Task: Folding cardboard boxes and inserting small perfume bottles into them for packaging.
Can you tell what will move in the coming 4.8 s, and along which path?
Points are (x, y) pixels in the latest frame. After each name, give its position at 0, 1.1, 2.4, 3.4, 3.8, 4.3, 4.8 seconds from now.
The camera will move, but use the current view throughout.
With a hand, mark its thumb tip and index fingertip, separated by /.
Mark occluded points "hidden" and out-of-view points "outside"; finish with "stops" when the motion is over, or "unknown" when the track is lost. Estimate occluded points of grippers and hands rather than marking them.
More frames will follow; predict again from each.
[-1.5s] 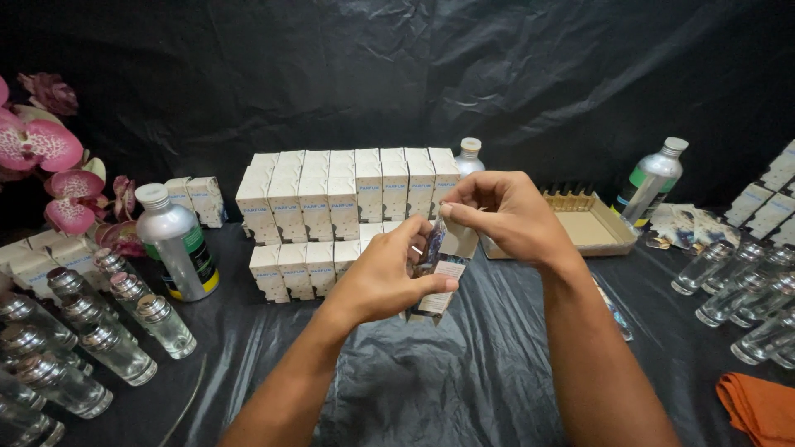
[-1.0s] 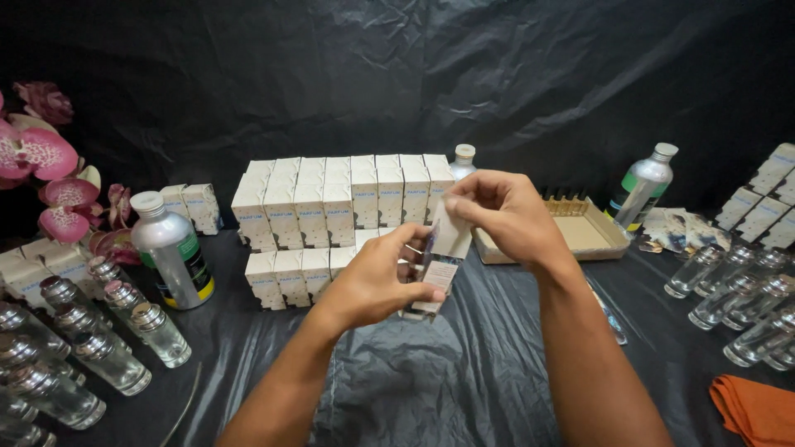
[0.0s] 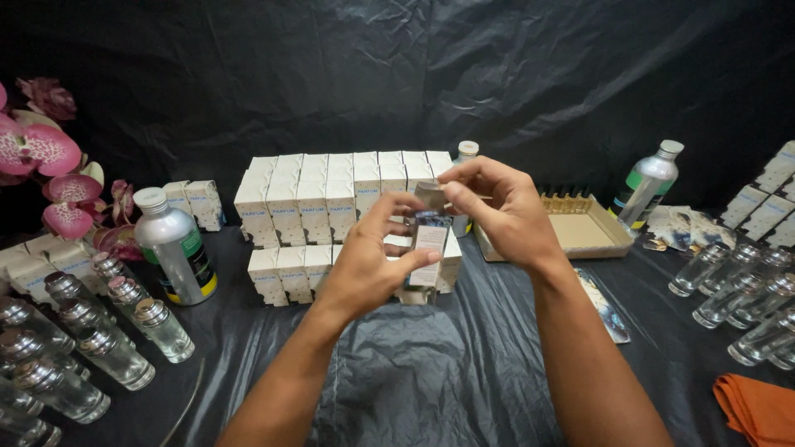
printed cardboard perfume box: (429, 246) (420, 221) (511, 264) (508, 279) (442, 287) (386, 303) (370, 309)
small amber perfume bottle with black cap: hidden hidden (514, 211) (520, 197) (461, 210) (383, 289) hidden
left hand: (438, 256)/(426, 204) (410, 217)/(362, 180) (518, 286)/(500, 261) (519, 302)/(495, 269) (454, 313)/(431, 284) (399, 324)/(376, 293) (386, 324)/(368, 298)
right hand: (446, 188)/(442, 178) (448, 237)/(456, 158) (524, 206)/(513, 192) (527, 187)/(525, 178) (484, 190)/(480, 176) (392, 287)/(384, 276) (371, 302)/(375, 299)

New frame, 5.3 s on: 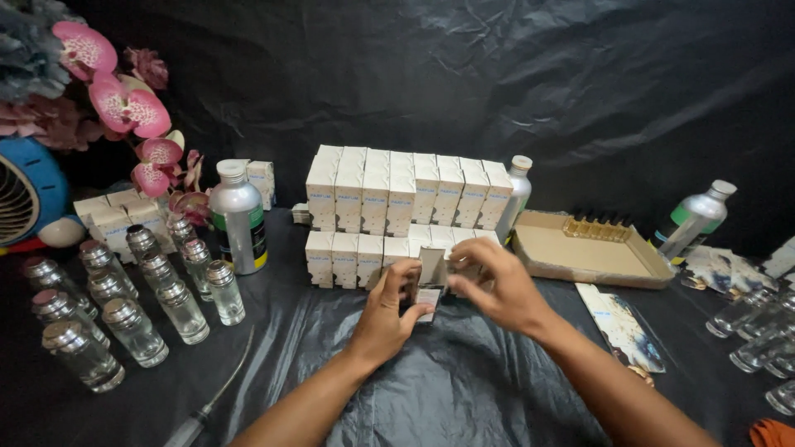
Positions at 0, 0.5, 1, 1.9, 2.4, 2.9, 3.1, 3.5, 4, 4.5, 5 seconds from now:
printed cardboard perfume box: (426, 291) (428, 296) (427, 298) (424, 302) (436, 306) (449, 261) (443, 213) (424, 211) (420, 216) (411, 213) (411, 213)
left hand: (432, 303)/(420, 261) (433, 302)/(432, 278) (432, 296)/(426, 281) (427, 295)/(426, 283) (439, 318)/(430, 275) (423, 272)/(411, 241) (404, 215)/(407, 188) (404, 208)/(405, 182) (409, 210)/(407, 184) (499, 241)/(495, 235) (594, 330)/(594, 328)
right hand: (449, 281)/(451, 261) (446, 275)/(445, 272) (441, 264)/(440, 260) (425, 304)/(429, 291) (440, 316)/(446, 290) (461, 262)/(455, 234) (452, 213)/(450, 187) (433, 206)/(426, 188) (431, 214)/(426, 186) (516, 227)/(513, 222) (612, 334)/(637, 337)

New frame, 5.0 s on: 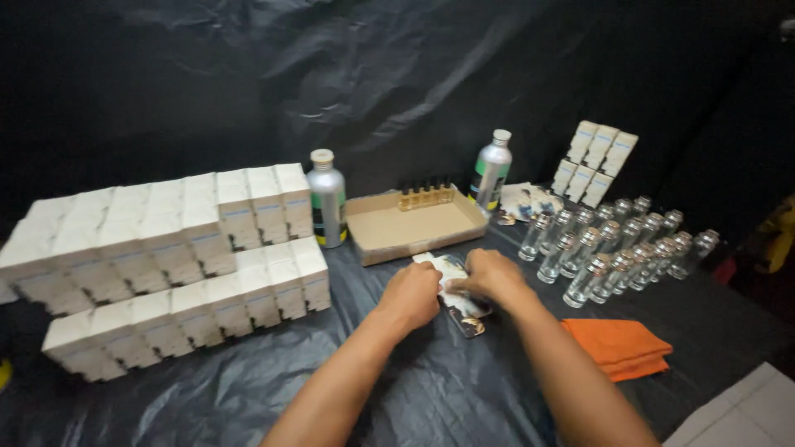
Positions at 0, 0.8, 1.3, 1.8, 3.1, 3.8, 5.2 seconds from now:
printed cardboard perfume box: (455, 289) (455, 261) (313, 250) (175, 241) (137, 240) (168, 244) (350, 231)
left hand: (434, 290)/(435, 287) (461, 246)/(434, 251) (350, 216)/(321, 187) (228, 229)/(213, 240) (184, 225)/(175, 211) (208, 238)/(198, 212) (368, 259)/(344, 229)
right hand: (448, 288)/(469, 282) (471, 255)/(469, 243) (352, 255)/(337, 194) (239, 240)/(259, 219) (245, 197)/(259, 211) (251, 252)/(242, 184) (381, 165)/(364, 171)

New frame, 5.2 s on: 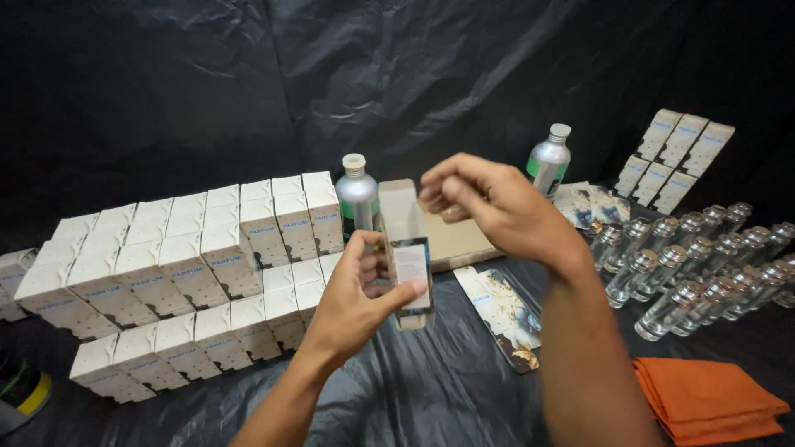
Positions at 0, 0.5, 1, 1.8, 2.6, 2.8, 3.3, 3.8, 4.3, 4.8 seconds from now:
printed cardboard perfume box: (409, 264) (411, 278) (401, 291) (401, 289) (397, 285) (372, 259) (361, 258) (377, 283) (391, 302) (393, 298)
left hand: (425, 290)/(396, 250) (422, 318)/(403, 258) (415, 323)/(396, 265) (411, 323)/(395, 268) (404, 322)/(390, 271) (390, 288)/(366, 236) (320, 237)/(220, 168) (382, 312)/(375, 255) (407, 325)/(384, 265) (408, 325)/(385, 266)
right hand: (443, 182)/(421, 187) (412, 212)/(419, 211) (399, 232)/(395, 217) (396, 229)/(392, 217) (397, 243)/(386, 224) (396, 245)/(390, 181) (407, 271)/(387, 229) (422, 189)/(397, 192) (395, 233)/(384, 223) (398, 234)/(384, 223)

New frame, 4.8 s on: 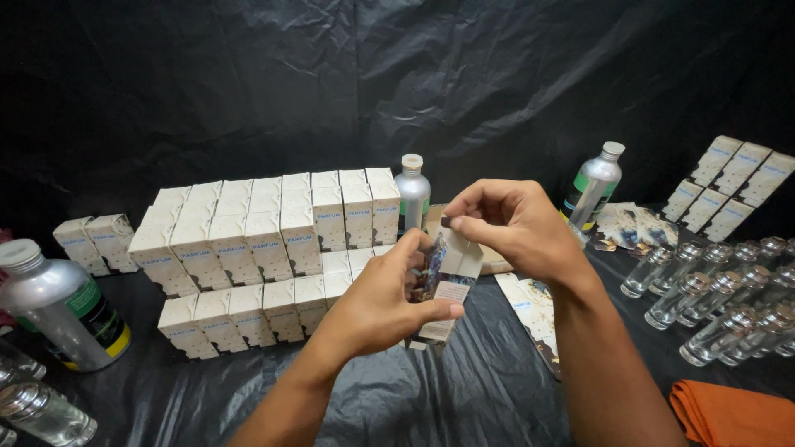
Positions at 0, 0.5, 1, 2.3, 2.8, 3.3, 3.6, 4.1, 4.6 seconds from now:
printed cardboard perfume box: (445, 286) (441, 279) (444, 279) (457, 276) (455, 274) (461, 273) (478, 283) (469, 285) (470, 285)
left hand: (460, 311)/(438, 256) (459, 299)/(436, 249) (457, 304)/(439, 256) (473, 291)/(446, 220) (481, 294)/(460, 221) (483, 305)/(464, 236) (474, 293)/(472, 234) (461, 294)/(479, 238) (458, 296)/(481, 239)
right hand: (454, 228)/(441, 216) (456, 217)/(439, 205) (452, 220)/(439, 208) (515, 186)/(508, 179) (478, 236)/(485, 211) (486, 226)/(482, 216) (483, 242)/(485, 207) (492, 206)/(476, 199) (482, 250)/(465, 201)

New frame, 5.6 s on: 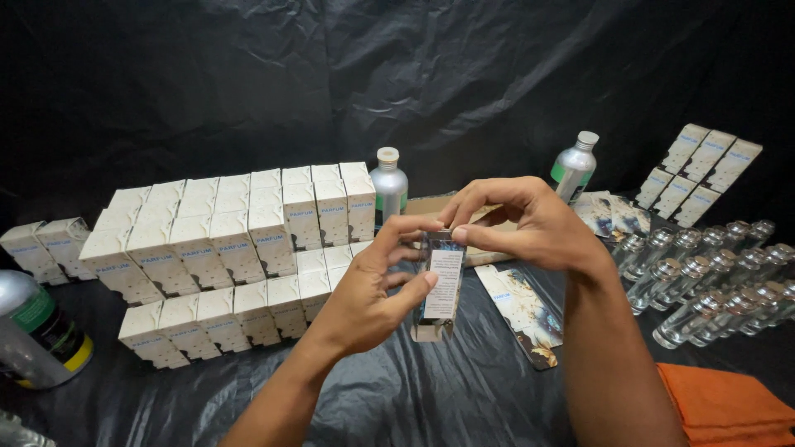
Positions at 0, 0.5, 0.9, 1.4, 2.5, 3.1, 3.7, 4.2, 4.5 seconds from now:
printed cardboard perfume box: (441, 281) (442, 255) (465, 291) (463, 286) (448, 292) (352, 339) (325, 353) (323, 352) (321, 359)
small amber perfume bottle with black cap: hidden hidden hidden (461, 209) (462, 173) (347, 326) hidden hidden hidden
left hand: (435, 275)/(443, 225) (432, 266)/(405, 234) (458, 319)/(463, 273) (469, 319)/(457, 286) (458, 320)/(441, 294) (362, 372)/(338, 334) (341, 376)/(322, 335) (332, 377)/(308, 318) (331, 378)/(313, 324)
right hand: (453, 236)/(450, 233) (463, 269)/(453, 210) (469, 225)/(467, 198) (468, 198)/(456, 188) (482, 161)/(482, 151) (354, 319)/(343, 309) (328, 348)/(329, 338) (335, 327)/(340, 310) (337, 357)/(326, 335)

